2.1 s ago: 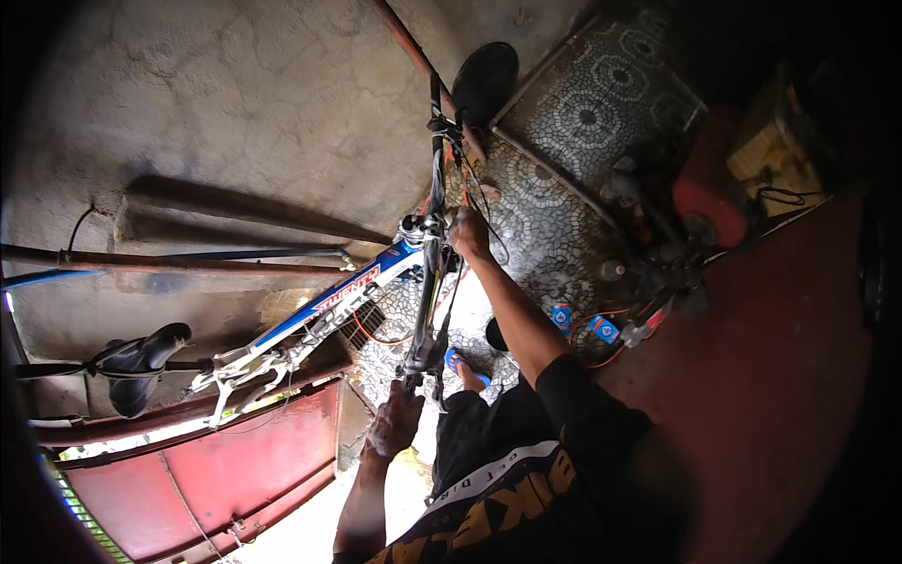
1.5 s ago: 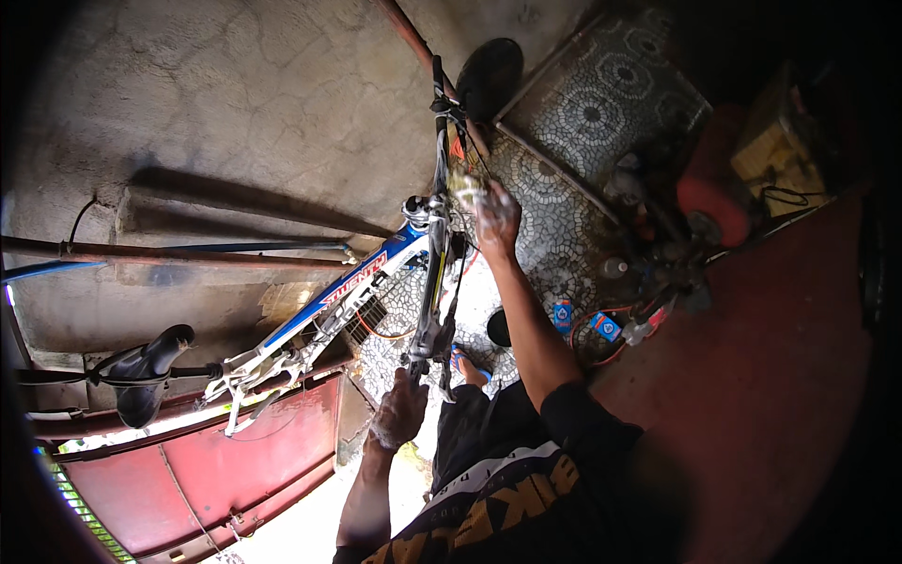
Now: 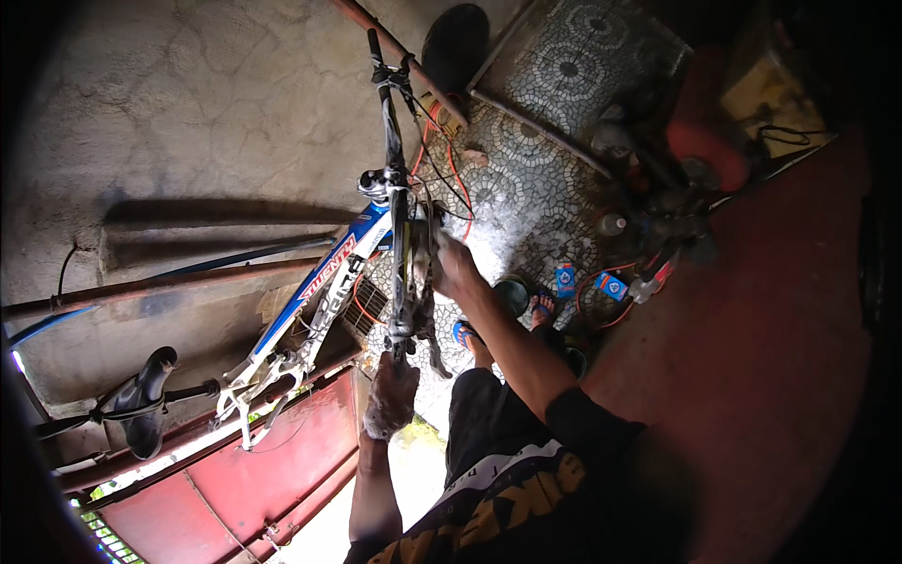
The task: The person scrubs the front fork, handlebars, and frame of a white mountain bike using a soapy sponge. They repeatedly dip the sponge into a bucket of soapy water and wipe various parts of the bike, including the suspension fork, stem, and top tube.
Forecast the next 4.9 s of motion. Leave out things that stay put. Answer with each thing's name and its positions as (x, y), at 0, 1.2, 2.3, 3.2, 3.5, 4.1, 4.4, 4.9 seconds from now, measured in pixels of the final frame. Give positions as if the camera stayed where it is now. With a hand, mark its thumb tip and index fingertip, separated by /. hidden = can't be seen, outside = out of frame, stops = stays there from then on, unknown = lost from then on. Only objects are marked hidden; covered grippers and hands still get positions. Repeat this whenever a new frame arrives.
blue and white mountain bike: (345, 255) (353, 267) (354, 263) (355, 274) (356, 278) (355, 269) (348, 270) (357, 276)
soapy yellow sponge: (427, 243) hidden (429, 92) hidden hidden hidden (439, 98) (444, 100)
left hand: (416, 377)/(402, 364) (424, 406)/(421, 393) (441, 394)/(429, 365) (421, 414)/(420, 408) (420, 418)/(411, 397) (414, 409)/(412, 400) (414, 406)/(406, 383) (419, 416)/(415, 417)
right hand: (431, 224)/(413, 226) (401, 174)/(401, 176) (444, 132)/(429, 111) (438, 80)/(424, 103) (426, 75)/(423, 104) (467, 126)/(469, 116) (441, 114)/(445, 98) (440, 101)/(442, 103)

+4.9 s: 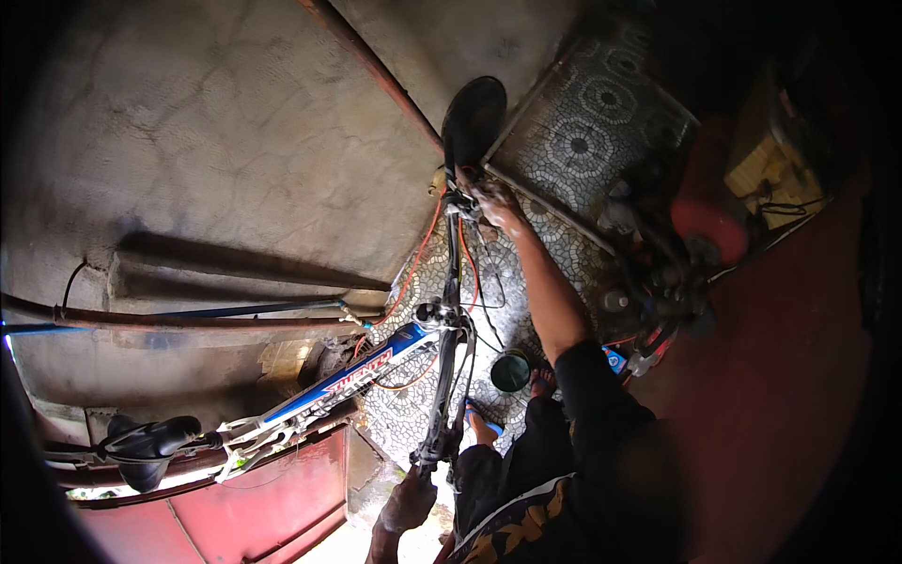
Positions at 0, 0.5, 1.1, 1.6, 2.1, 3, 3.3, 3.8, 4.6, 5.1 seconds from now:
blue and white mountain bike: (378, 360) (387, 356) (388, 359) (390, 364) (384, 369) (389, 363) (396, 355) (397, 353) (394, 364) (390, 362)
soapy yellow sponge: (475, 189) (467, 180) (485, 169) (487, 192) (484, 208) (482, 145) (458, 186) (467, 179) (478, 168) (472, 159)
left hand: (434, 494)/(429, 495) (450, 484)/(436, 476) (453, 491)/(442, 477) (454, 493)/(442, 470) (457, 497)/(441, 477) (457, 495)/(443, 484) (470, 488)/(457, 481) stops
right hand: (471, 190)/(473, 192) (453, 204)/(453, 197) (482, 172)/(483, 167) (489, 205)/(477, 190) (480, 218)/(473, 213) (482, 150)/(479, 148) (462, 205)/(464, 207) (481, 168)/(480, 168) (488, 171)/(479, 161) (465, 166)/(463, 164)

